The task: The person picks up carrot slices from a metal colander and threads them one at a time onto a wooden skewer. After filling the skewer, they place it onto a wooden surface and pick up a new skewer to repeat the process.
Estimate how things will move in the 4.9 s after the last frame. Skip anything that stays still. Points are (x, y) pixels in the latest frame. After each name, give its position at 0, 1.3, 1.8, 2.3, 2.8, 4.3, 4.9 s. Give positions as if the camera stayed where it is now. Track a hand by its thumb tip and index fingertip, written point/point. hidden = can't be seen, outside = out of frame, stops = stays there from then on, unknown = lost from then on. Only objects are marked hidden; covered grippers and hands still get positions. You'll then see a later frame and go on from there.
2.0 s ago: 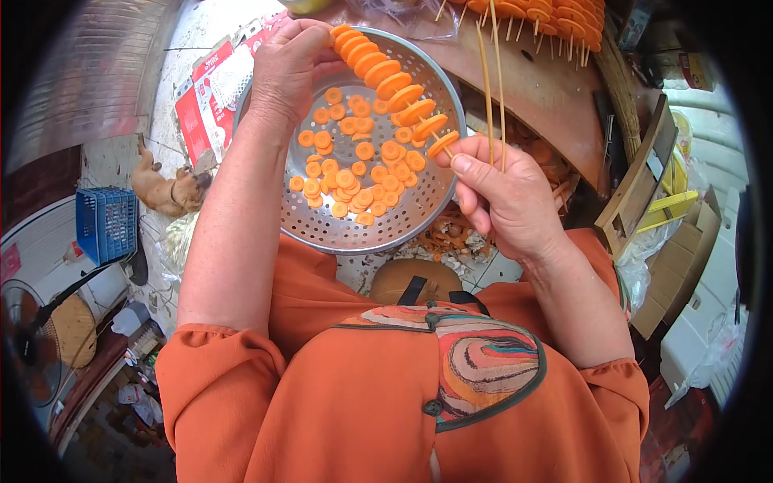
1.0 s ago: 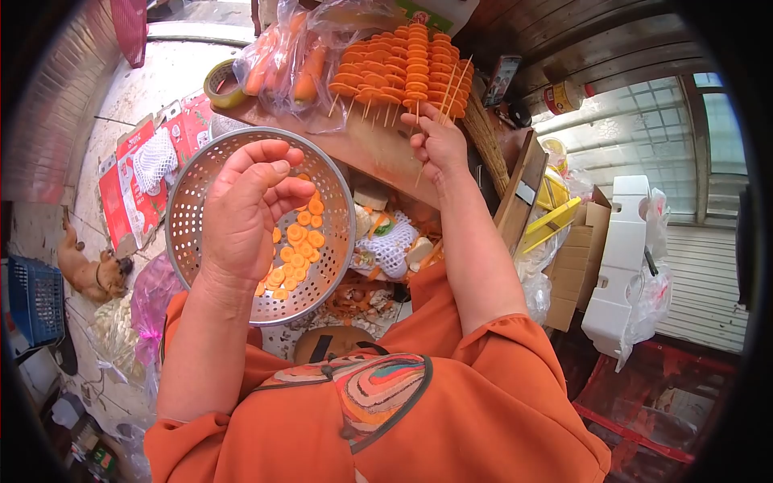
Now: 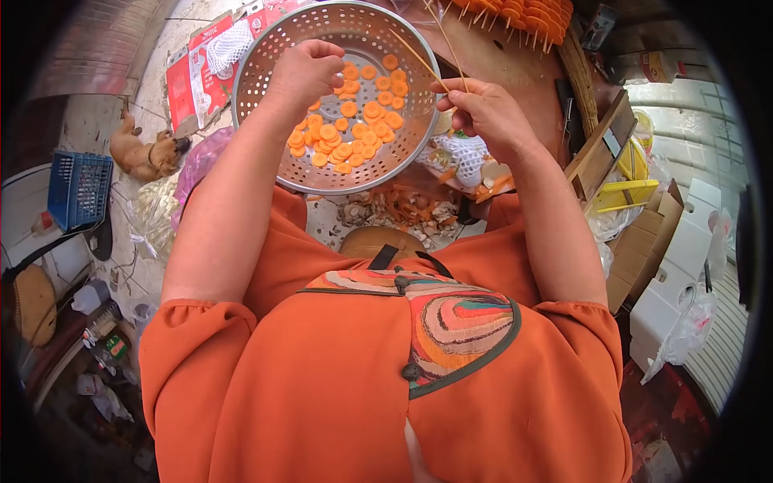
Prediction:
wooden skewer: (420, 62) (393, 55) (403, 60) (402, 55) (439, 36) (366, 22) (396, 3)
wooden skewer: (457, 58) (434, 56) (438, 60) (441, 61) (475, 51) (435, 35) (459, 30)
carrot slice: hidden (358, 26) (382, 35) (374, 25) (448, 48) (420, 65) (436, 46)
carrot slice: hidden hidden hidden hidden hidden outside (411, 22)
left hand: (340, 63)/(339, 57) (355, 29)/(352, 22) (384, 40)/(378, 35) (369, 27)/(370, 26) (387, 51)/(387, 48) outside (395, 20)/(399, 16)
right hand: (451, 92)/(435, 89) (426, 84)/(415, 90) (427, 85)/(416, 89) (428, 76)/(419, 86) (457, 56)/(445, 64) (432, 70)/(423, 78) (447, 54)/(436, 62)

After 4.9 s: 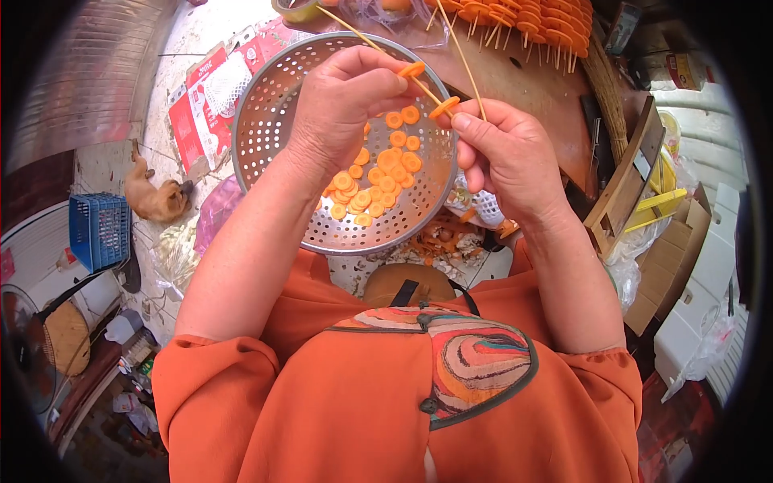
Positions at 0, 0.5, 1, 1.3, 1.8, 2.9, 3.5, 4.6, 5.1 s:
wooden skewer: (386, 52) (408, 55) (430, 52) (422, 53) (360, 75) (379, 47) (388, 52) (350, 77) (373, 47)
wooden skewer: (472, 82) (481, 84) (494, 84) (487, 82) (442, 86) (455, 73) (457, 78) (430, 88) (452, 75)
carrot slice: (444, 107) (453, 100) (463, 92) (457, 94) (425, 120) (428, 94) (427, 93) (413, 122) (428, 98)
carrot slice: (411, 71) (444, 88) (454, 79) (448, 81) (413, 109) (417, 82) (418, 81) (401, 112) (417, 86)
carrot slice: hidden hidden hidden (404, 100) (282, 26) (410, 70) (408, 70) (389, 102) (407, 76)
carrot slice: hidden hidden hidden hidden hidden hidden hidden (283, 29) (399, 66)
left hand: (391, 72)/(394, 65) (432, 89)/(432, 81) (417, 127)/(403, 117) (403, 103)/(394, 98) (280, 30)/(282, 28) (398, 70)/(397, 66) (356, 110)/(351, 102) (280, 33)/(277, 26) (389, 62)/(387, 63)
right hand: (459, 118)/(446, 129) (464, 109)/(452, 119) (477, 101)/(457, 106) (471, 105)/(459, 120) (438, 127)/(431, 143) (441, 102)/(426, 113) (442, 101)/(427, 113) (424, 128)/(417, 143) (440, 107)/(426, 117)

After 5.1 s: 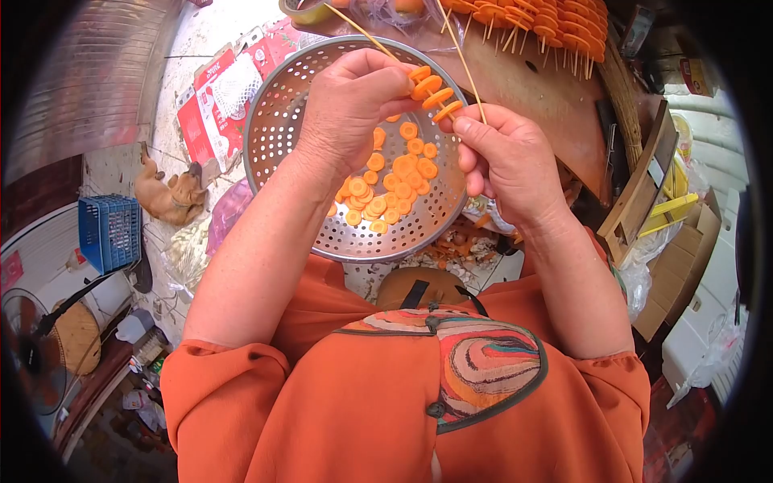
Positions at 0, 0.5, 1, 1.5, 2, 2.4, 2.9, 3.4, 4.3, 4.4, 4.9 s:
wooden skewer: (390, 56) (406, 57) (393, 78) (366, 89) (366, 92) (395, 57) (403, 58) (398, 67) (367, 90) (369, 90) (396, 57)
wooden skewer: (473, 87) (479, 92) (464, 106) (444, 105) (445, 106) (474, 94) (476, 91) (471, 99) (446, 103) (449, 102) (474, 90)
carrot slice: (448, 111) (449, 102) (435, 119) (427, 134) (428, 139) (446, 113) (448, 107) (442, 112) (429, 135) (431, 135) (449, 113)
carrot slice: (437, 98) (439, 89) (425, 106) (413, 124) (416, 128) (436, 100) (438, 93) (432, 100) (416, 124) (419, 124) (439, 100)
carrot slice: (426, 87) (429, 77) (414, 96) (400, 114) (402, 118) (425, 88) (428, 82) (422, 89) (404, 114) (406, 114) (428, 88)
carrot slice: (418, 76) (421, 67) (405, 88) (391, 106) (392, 110) (416, 78) (419, 72) (412, 79) (393, 106) (396, 105) (419, 79)
carrot slice: hidden hidden hidden (291, 33) (290, 32) (410, 67) (410, 64) (404, 71) (382, 98) (385, 98) (410, 70)
carrot slice: hidden hidden hidden hidden hidden hidden hidden hidden (288, 34) (294, 32) (402, 60)
left hand: (407, 72)/(405, 72) (376, 67)/(382, 61) (349, 134)/(352, 125) (286, 40)/(288, 35) (283, 40)/(279, 34) (390, 65)/(394, 61) (346, 80)/(347, 75) (390, 119)/(383, 105) (285, 39)/(284, 33) (285, 39)/(284, 31) (389, 60)/(390, 56)
right hand: (461, 121)/(446, 131) (463, 113)/(448, 123) (447, 129)/(441, 147) (436, 143)/(430, 158) (440, 146)/(430, 160) (459, 123)/(444, 135) (464, 116)/(446, 126) (458, 123)/(441, 134) (443, 142)/(434, 160) (445, 142)/(437, 159) (462, 123)/(447, 134)

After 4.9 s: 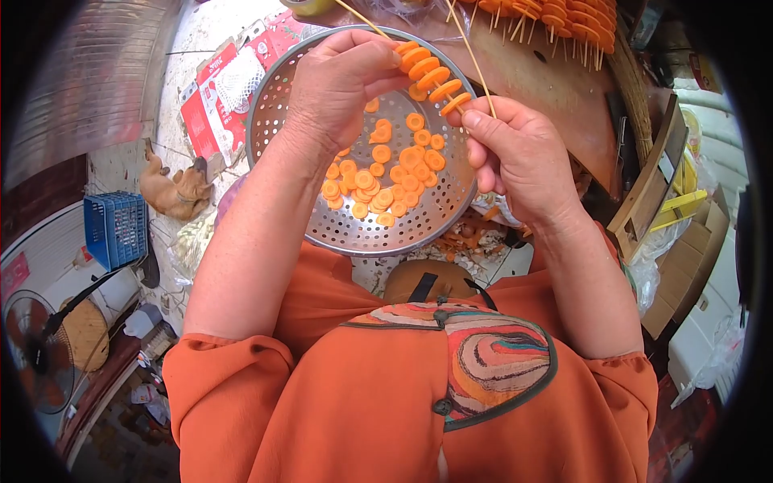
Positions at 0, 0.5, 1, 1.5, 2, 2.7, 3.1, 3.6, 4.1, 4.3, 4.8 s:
wooden skewer: (399, 46) (426, 26) (414, 40) (362, 74) (384, 44) (385, 46) (379, 63) (358, 83) (377, 57) (382, 53) (385, 58)
wooden skewer: (482, 80) (504, 69) (496, 78) (451, 85) (471, 75) (470, 81) (460, 86) (444, 94) (463, 83) stops
carrot slice: (455, 104) (475, 83) (467, 96) (433, 123) (447, 102) (442, 99) (437, 112) (428, 132) (441, 114) (448, 114) (442, 108)
carrot slice: (444, 91) (466, 69) (456, 82) (421, 109) (435, 89) (432, 87) (426, 101) (415, 120) (430, 102) (435, 101) (431, 96)
carrot slice: (434, 78) (455, 57) (445, 70) (406, 100) (422, 77) (420, 76) (414, 90) (400, 110) (418, 90) stops
carrot slice: (424, 69) (447, 46) (436, 60) (393, 92) (412, 67) hidden hidden hidden hidden hidden hidden
carrot slice: (414, 59) (439, 37) (426, 50) (381, 84) (403, 58) hidden hidden hidden hidden hidden hidden
carrot slice: (406, 50) (429, 28) (416, 43) (368, 77) (392, 50) hidden hidden hidden hidden hidden hidden
carrot slice: hidden hidden (404, 70) (277, 22) (378, 34) (382, 44) (376, 62) (356, 82) (378, 59) (384, 57) hidden
carrot slice: hidden hidden hidden hidden hidden (347, 95) (352, 91) (278, 33) (365, 41) (378, 47) (376, 49)
left hand: (392, 49)/(393, 45) (403, 76)/(395, 70) (403, 73)/(394, 70) (274, 31)/(271, 24) (361, 36)/(365, 29) (343, 93)/(337, 85) (353, 90)/(343, 87) (275, 38)/(276, 33) (347, 41)/(353, 34) (362, 46)/(366, 41) (350, 94)/(346, 89)
right hand: (470, 114)/(454, 126) (493, 95)/(472, 104) (484, 106)/(466, 120) (448, 129)/(435, 141) (460, 113)/(444, 126) (459, 108)/(443, 121) (451, 122)/(441, 140) (441, 138)/(433, 156) (456, 124)/(441, 136) (462, 123)/(444, 134) (458, 117)/(442, 130)

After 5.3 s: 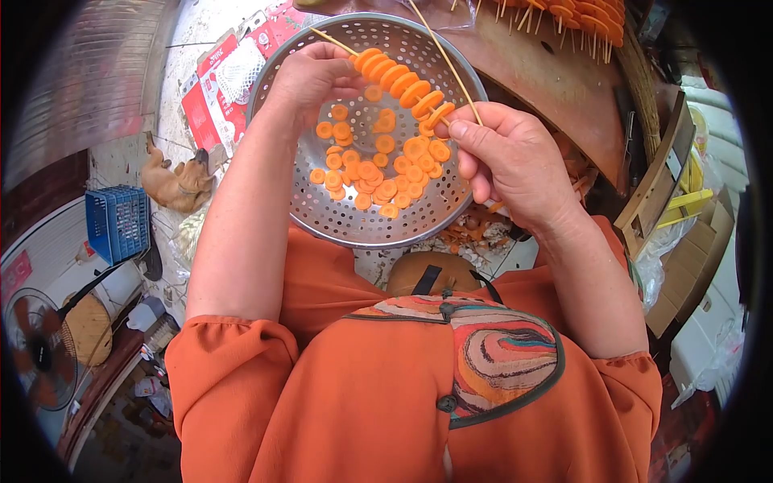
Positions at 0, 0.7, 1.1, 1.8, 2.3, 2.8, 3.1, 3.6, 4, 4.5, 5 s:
wooden skewer: (382, 71) (369, 67) (383, 49) (398, 40) (381, 59) (370, 74) (371, 78) (385, 59) (393, 51) (375, 80) (359, 81)
wooden skewer: (461, 83) (456, 82) (471, 75) (482, 73) (465, 82) (455, 86) (455, 89) (472, 81) (478, 80) (457, 94) (447, 94)
carrot slice: (440, 116) (438, 118) (448, 105) (455, 95) (439, 108) (437, 123) (438, 125) (449, 112) (449, 102) (434, 122) (431, 132)
carrot slice: (426, 104) (424, 106) (435, 92) (444, 80) (428, 95) (423, 111) (424, 113) (436, 100) (438, 89) (422, 111) (418, 121)
carrot slice: (414, 94) (410, 95) (422, 81) (431, 69) (416, 86) (409, 101) (411, 104) (424, 89) (426, 78) (409, 102) (403, 111)
carrot slice: (367, 59) (356, 59) (374, 41) hidden hidden hidden hidden hidden hidden hidden hidden
carrot slice: (354, 60) (289, 18) (360, 27) (379, 25) (362, 45) (347, 60) (350, 64) hidden hidden hidden hidden
carrot slice: hidden hidden hidden hidden hidden (290, 25) (295, 28) (362, 36) (368, 32) (348, 61) (331, 65)
carrot slice: hidden hidden hidden hidden hidden hidden hidden hidden hidden (345, 121) (281, 34)
left hand: (354, 74)/(350, 72) (288, 26)/(284, 16) (342, 25)/(351, 23) (335, 39)/(338, 37) (340, 119)/(332, 112) (285, 31)/(288, 27) (291, 32)/(290, 27) (347, 35)/(351, 32) (329, 59)/(327, 61) (339, 122)/(337, 115) (277, 41)/(280, 37)
right hand: (454, 122)/(444, 140) (450, 125)/(443, 144) (463, 115)/(448, 127) (470, 107)/(452, 116) (453, 117)/(440, 132) (450, 130)/(443, 149) (452, 132)/(446, 150) (464, 122)/(448, 133) (465, 114)/(449, 125) (446, 131)/(439, 149) (445, 139)/(437, 156)

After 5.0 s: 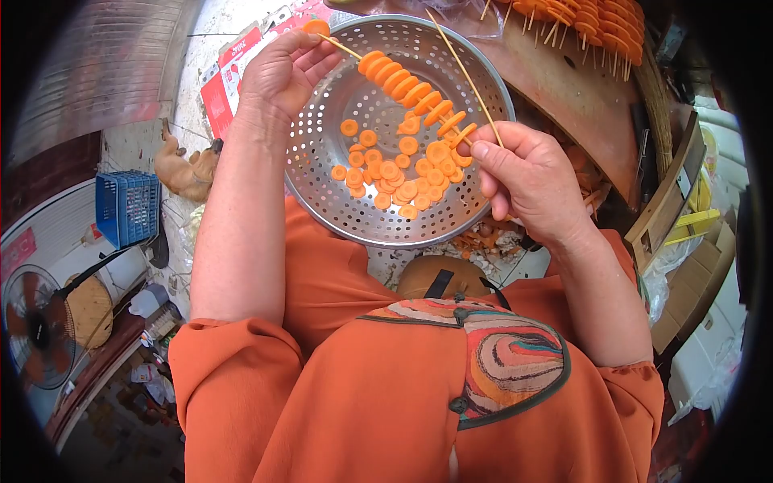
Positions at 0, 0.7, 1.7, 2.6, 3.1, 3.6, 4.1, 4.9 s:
wooden skewer: (397, 80) (414, 63) (417, 80) (397, 79) (398, 83) (416, 77) (429, 64) (425, 85)
wooden skewer: (481, 100) (500, 92) (489, 100) (483, 101) (484, 105) (497, 102) (506, 96) (498, 105)
carrot slice: (464, 135) (477, 124) (466, 128) (464, 135) (465, 139) (473, 131) (480, 117) (473, 128)
carrot slice: (452, 123) (465, 110) (456, 115) (452, 121) (453, 127) (462, 119) (470, 103) (460, 117)
carrot slice: (438, 112) (454, 98) (445, 105) (439, 110) (440, 115) (451, 108) (459, 92) (450, 106)
carrot slice: (316, 28) (382, 35) (384, 54) (361, 51) (361, 58) hidden hidden hidden
carrot slice: hidden hidden hidden (324, 29) (310, 24) (371, 40) (392, 34) (384, 53)
left hand: (313, 34)/(314, 31) (367, 31)/(372, 31) (362, 139)/(363, 133) (317, 36)/(320, 29) (301, 32)/(298, 24) (350, 37)/(358, 38) (354, 90)/(349, 88) (344, 135)/(342, 123)
right hand: (477, 143)/(467, 159) (492, 133)/(475, 143) (477, 135)/(470, 155) (477, 143)/(468, 157) (478, 146)/(471, 163) (487, 140)/(474, 152) (495, 128)/(478, 139) (486, 138)/(473, 152)

